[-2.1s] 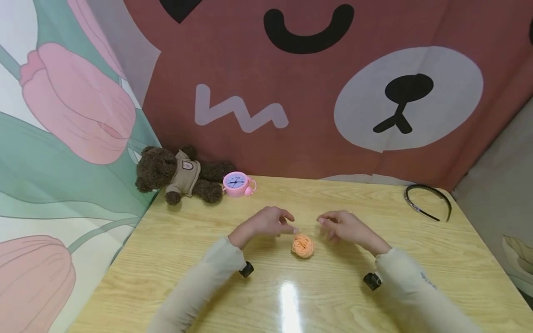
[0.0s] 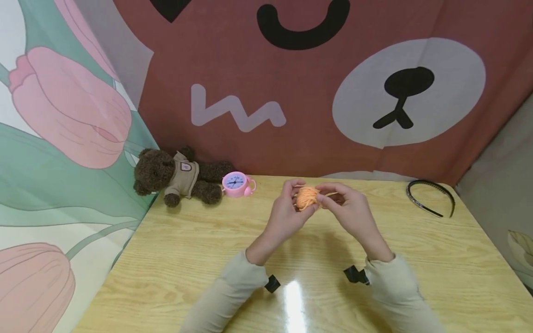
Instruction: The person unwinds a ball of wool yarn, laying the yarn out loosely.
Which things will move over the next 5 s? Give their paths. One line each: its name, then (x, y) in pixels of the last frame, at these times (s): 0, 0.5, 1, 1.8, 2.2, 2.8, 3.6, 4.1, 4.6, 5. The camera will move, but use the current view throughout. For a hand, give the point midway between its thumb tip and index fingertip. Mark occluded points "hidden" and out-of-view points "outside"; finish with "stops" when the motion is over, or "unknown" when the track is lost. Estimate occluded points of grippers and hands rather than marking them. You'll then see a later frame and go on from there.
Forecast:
orange ball of wool yarn: (306, 198) (310, 196) (296, 194) (288, 192) (291, 193) (298, 197) (289, 190) (284, 186) (283, 186) (290, 190)
left hand: (314, 195) (318, 191) (300, 183) (296, 181) (299, 182) (307, 187) (297, 185) (290, 179) (289, 179) (298, 183)
right hand: (320, 192) (331, 187) (340, 182) (373, 174) (366, 169) (313, 198) (355, 179) (387, 172) (393, 171) (342, 181)

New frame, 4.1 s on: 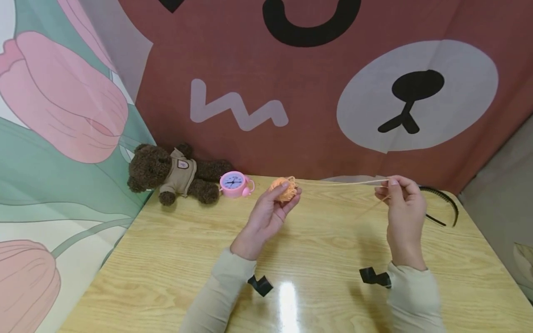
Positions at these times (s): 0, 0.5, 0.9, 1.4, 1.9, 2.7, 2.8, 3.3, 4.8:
orange ball of wool yarn: (284, 189) (283, 189) (290, 193) (296, 195) (290, 193) (290, 193) (292, 195) (293, 196) (282, 191)
left hand: (290, 181) (290, 181) (298, 185) (301, 187) (296, 185) (296, 185) (298, 187) (300, 187) (287, 181)
right hand: (393, 178) (398, 177) (344, 186) (318, 208) (358, 186) (346, 186) (326, 195) (324, 205) (440, 187)

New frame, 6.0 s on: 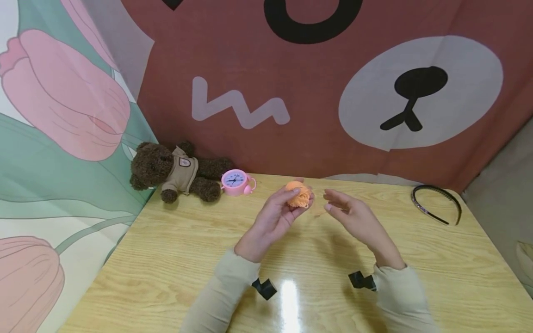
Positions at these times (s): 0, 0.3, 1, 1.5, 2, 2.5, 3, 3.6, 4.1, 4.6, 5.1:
orange ball of wool yarn: (298, 194) (301, 198) (293, 189) (287, 188) (284, 186) (304, 199) (302, 197) (289, 191) (296, 195) (295, 193) (290, 191)
left hand: (303, 184) (308, 189) (295, 182) (292, 181) (288, 178) (310, 191) (308, 191) (295, 183) (304, 187) (302, 186) (298, 185)
right hand: (329, 196) (318, 210) (346, 191) (381, 177) (400, 179) (337, 189) (327, 205) (404, 178) (340, 187) (339, 199) (424, 177)

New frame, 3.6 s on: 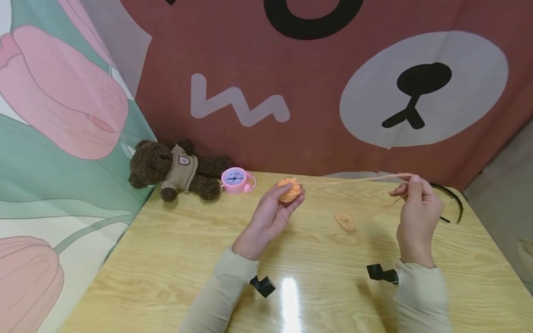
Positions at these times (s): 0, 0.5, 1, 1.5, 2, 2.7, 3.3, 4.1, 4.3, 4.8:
orange ball of wool yarn: (289, 190) (296, 194) (295, 192) (290, 190) (291, 191) (293, 192) (287, 190) (301, 200) (296, 196) (288, 189)
left hand: (295, 181) (304, 186) (302, 185) (299, 183) (300, 183) (301, 185) (296, 181) (310, 191) (306, 188) (297, 180)
right hand: (406, 176) (341, 186) (339, 198) (427, 176) (377, 182) (322, 213) (404, 177) (314, 206) (327, 206) (403, 176)

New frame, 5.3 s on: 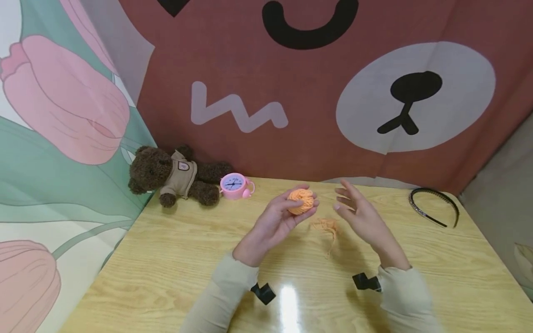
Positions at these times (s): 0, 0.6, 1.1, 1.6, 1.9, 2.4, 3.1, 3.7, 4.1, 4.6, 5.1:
orange ball of wool yarn: (301, 201) (297, 200) (288, 194) (295, 199) (295, 199) (291, 197) (288, 194) (292, 196) (290, 202) (291, 200) (298, 201)
left hand: (309, 193) (307, 193) (297, 188) (306, 193) (307, 194) (301, 191) (297, 188) (301, 191) (297, 189) (295, 189) (307, 194)
right hand: (340, 190) (341, 201) (401, 181) (340, 191) (315, 210) (383, 183) (369, 184) (315, 217) (383, 180) (390, 179) (315, 206)

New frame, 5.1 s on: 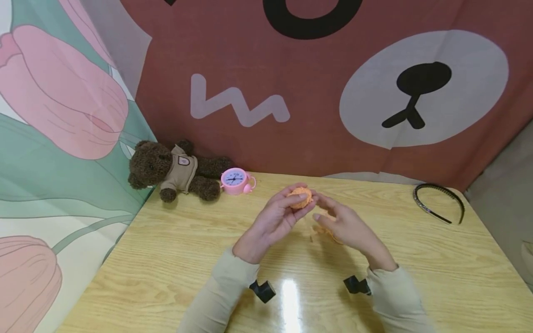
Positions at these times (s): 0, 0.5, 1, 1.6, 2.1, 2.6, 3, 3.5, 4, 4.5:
orange ball of wool yarn: (300, 197) (292, 192) (294, 192) (284, 185) (296, 193) (292, 191) (292, 190) (288, 191) (293, 194) (303, 202)
left hand: (309, 190) (303, 184) (298, 183) (284, 176) (299, 185) (300, 186) (294, 180) (293, 181) (301, 184) (311, 191)
right hand: (317, 202) (343, 191) (412, 175) (418, 179) (331, 196) (337, 201) (378, 181) (410, 175) (381, 184) (312, 218)

